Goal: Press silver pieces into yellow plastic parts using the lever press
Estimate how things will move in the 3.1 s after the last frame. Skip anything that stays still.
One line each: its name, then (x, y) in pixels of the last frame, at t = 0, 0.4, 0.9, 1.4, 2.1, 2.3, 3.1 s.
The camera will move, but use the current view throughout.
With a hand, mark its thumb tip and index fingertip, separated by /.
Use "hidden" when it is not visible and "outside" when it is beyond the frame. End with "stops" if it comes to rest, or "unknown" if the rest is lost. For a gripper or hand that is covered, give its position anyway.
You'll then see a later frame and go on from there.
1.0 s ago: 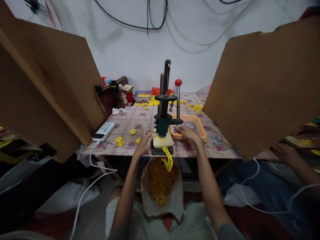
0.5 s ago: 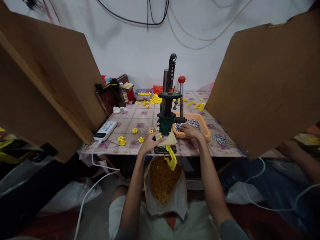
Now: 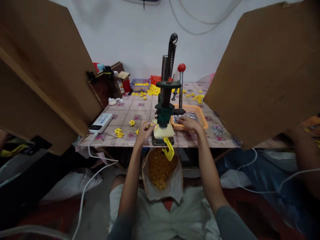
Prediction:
left hand: (154, 124)/(155, 126) (155, 125)/(155, 127) (161, 132)/(159, 136) (153, 125)/(154, 126) (152, 124)/(154, 126) (152, 124)/(154, 126) (150, 124)/(149, 117)
right hand: (177, 120)/(178, 124) (177, 121)/(180, 124) (179, 115)/(184, 120) (182, 112)/(185, 118) (181, 115)/(183, 117) stops

